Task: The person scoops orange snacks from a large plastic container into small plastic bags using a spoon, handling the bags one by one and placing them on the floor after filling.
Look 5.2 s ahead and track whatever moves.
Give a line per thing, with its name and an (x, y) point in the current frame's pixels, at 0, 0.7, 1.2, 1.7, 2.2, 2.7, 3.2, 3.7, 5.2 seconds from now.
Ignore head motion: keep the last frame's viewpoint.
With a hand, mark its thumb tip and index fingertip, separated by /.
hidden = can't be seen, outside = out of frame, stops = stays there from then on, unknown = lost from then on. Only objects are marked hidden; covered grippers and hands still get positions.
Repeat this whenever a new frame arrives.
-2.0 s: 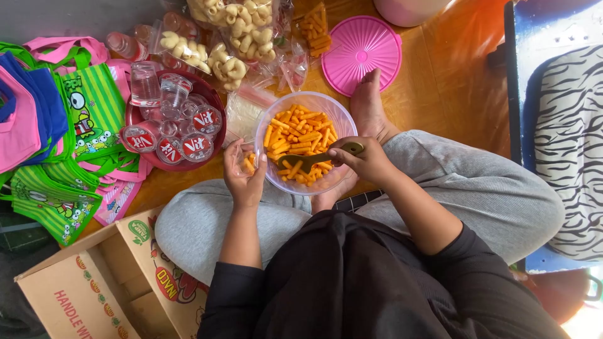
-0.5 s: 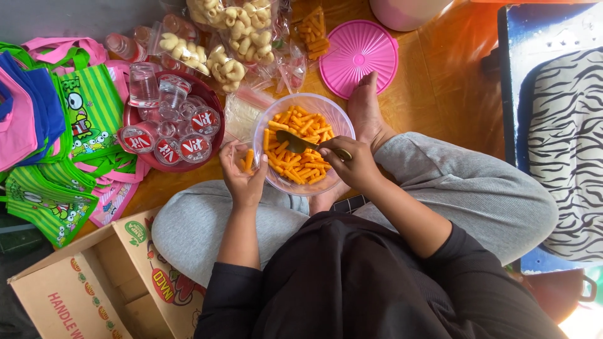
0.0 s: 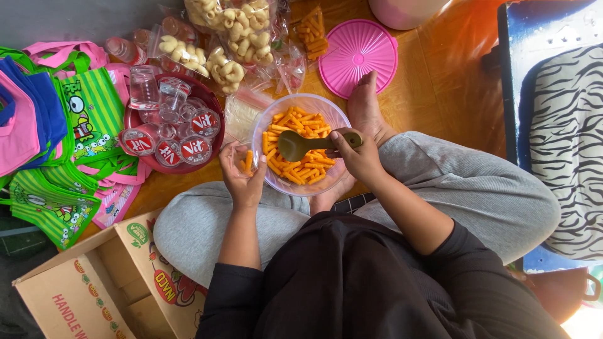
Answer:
olive green plastic spoon: (318, 143) (316, 153) (317, 156) (304, 150) (318, 149) (300, 155) (301, 153) (319, 133) (310, 145)
right hand: (335, 132)/(330, 136) (334, 140)/(330, 142) (341, 138)/(336, 143) (329, 160)/(320, 158) (322, 146)/(321, 144) (308, 156)/(305, 157) (324, 126)/(317, 123) (347, 129)/(340, 132) (341, 132)/(332, 139)

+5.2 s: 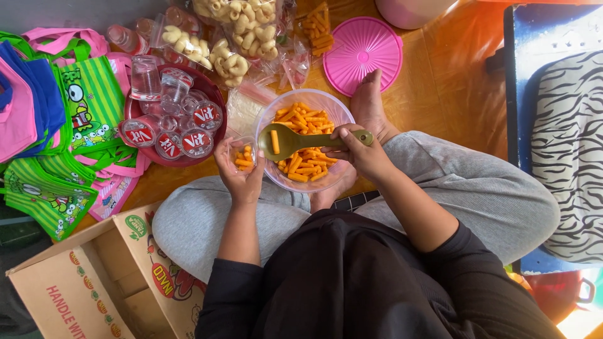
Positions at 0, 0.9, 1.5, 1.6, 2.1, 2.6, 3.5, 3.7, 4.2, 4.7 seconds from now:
olive green plastic spoon: (314, 141) (326, 152) (314, 155) (315, 154) (330, 129) (318, 135) (325, 151) (332, 142) (342, 129) (332, 138)
left hand: (265, 152)/(230, 139) (267, 152)/(233, 137) (266, 151)/(235, 137) (266, 151)/(234, 136) (271, 154)/(236, 136) (273, 154)/(238, 135) (273, 155)/(245, 138) stops
right hand: (345, 129)/(336, 136) (331, 161)/(329, 158) (328, 159)/(327, 158) (333, 153)/(331, 153) (357, 129)/(349, 132) (333, 157)/(330, 151) (338, 147)/(335, 147) (353, 132)/(351, 133) (376, 119)/(371, 124) (348, 154)/(343, 147)

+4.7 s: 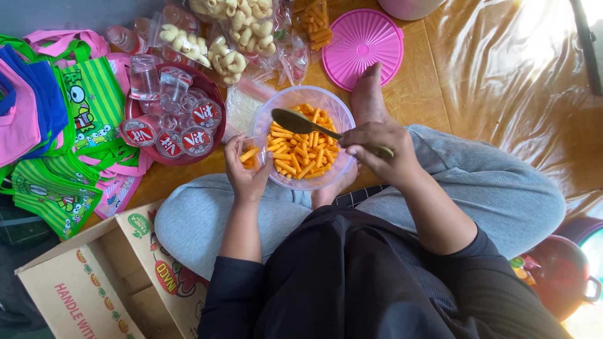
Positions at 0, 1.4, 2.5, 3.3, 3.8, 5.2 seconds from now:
olive green plastic spoon: (330, 134) (327, 137) (321, 131) (323, 139) (327, 141) (312, 135)
right hand: (346, 150)/(341, 143) (340, 140)/(334, 139) (350, 128)/(341, 133) (331, 137)/(329, 138) (341, 130)/(338, 132) (332, 143)/(324, 143)

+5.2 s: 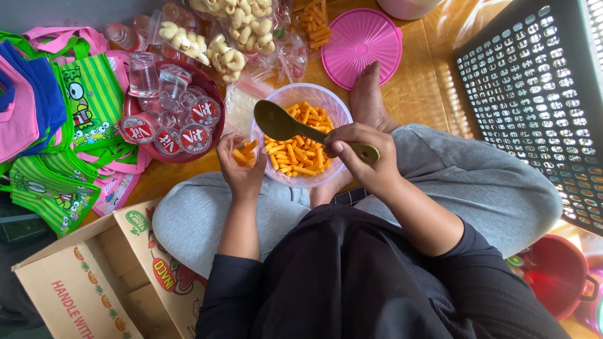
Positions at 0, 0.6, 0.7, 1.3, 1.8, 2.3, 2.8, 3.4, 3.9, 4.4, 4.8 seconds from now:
olive green plastic spoon: (313, 135) (318, 142) (319, 142) (319, 148) (329, 124) (311, 136) (319, 156) (325, 134) (306, 140) (319, 144) (316, 144)
right hand: (332, 142)/(324, 143) (331, 133)/(327, 138) (329, 137)/(327, 140) (334, 134)/(332, 140) (363, 111)/(353, 118) (329, 155)/(323, 151) (323, 154)/(324, 155) (353, 115)/(348, 122) (328, 165)/(322, 158) (328, 139)/(326, 141) (335, 132)/(330, 136)

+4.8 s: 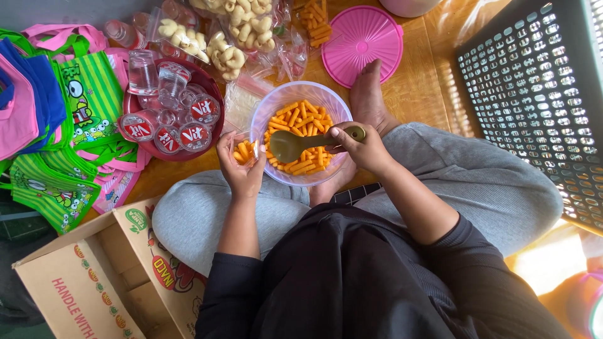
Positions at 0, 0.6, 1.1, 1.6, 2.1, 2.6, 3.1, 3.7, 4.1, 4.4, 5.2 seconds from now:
olive green plastic spoon: (316, 141) (314, 146) (315, 142) (325, 117) (310, 133) (297, 146) (299, 120) (326, 127) (347, 139) (350, 131) (355, 134)
small clear plastic bag of orange snacks: (244, 151) (243, 151) (242, 151) (243, 151) (241, 151) (243, 150) (240, 150) (243, 149) (245, 161) (259, 150) (271, 147)
left hand: (264, 146)/(232, 132) (264, 147)/(232, 132) (262, 146)/(229, 132) (264, 147)/(230, 132) (257, 144)/(237, 135) (264, 146)/(234, 134) (252, 142)/(241, 141) (263, 145)/(230, 132) (260, 166)/(212, 145) (277, 150)/(233, 138) (289, 151)/(264, 133)
right hand: (334, 129)/(330, 133) (324, 143)/(322, 143) (339, 123)/(335, 129) (358, 113)/(347, 113) (322, 145)/(317, 143) (316, 167)/(310, 161) (292, 138)/(295, 135) (329, 141)/(328, 137) (368, 121)/(361, 133) (385, 101)/(369, 118) (367, 133)/(369, 127)

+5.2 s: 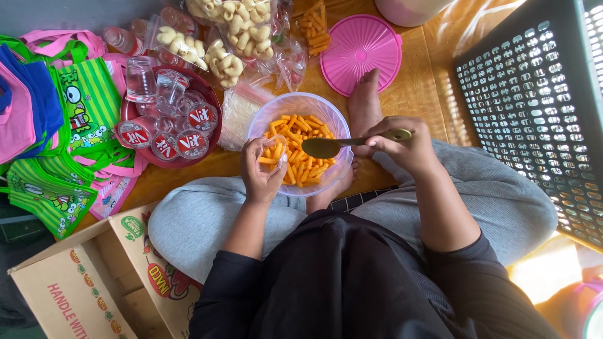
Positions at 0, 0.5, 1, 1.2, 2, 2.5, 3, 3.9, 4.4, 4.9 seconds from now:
olive green plastic spoon: (353, 142) (343, 147) (338, 147) (337, 151) (338, 134) (345, 140) (332, 158) (349, 143) (339, 145) (333, 141)
small clear plastic bag of orange snacks: (270, 153) (266, 154) (267, 153) (267, 154) (271, 153) (268, 151) (268, 153) (267, 153) (278, 154) (254, 157)
left hand: (288, 158)/(263, 139) (279, 156)/(255, 139) (280, 155)/(255, 138) (281, 156)/(253, 137) (289, 159)/(261, 136) (280, 152)/(262, 136) (282, 153)/(263, 136) (277, 152)/(257, 136) (294, 157)/(267, 136) (237, 158)/(224, 141)
right hand: (365, 141)/(368, 135) (352, 136)/(354, 137) (346, 133)/(351, 141) (353, 127)/(355, 135) (384, 132)/(373, 136) (354, 135)/(357, 138) (330, 162)/(333, 159) (374, 109)/(371, 122) (363, 162)/(357, 153) (336, 142)/(339, 136)

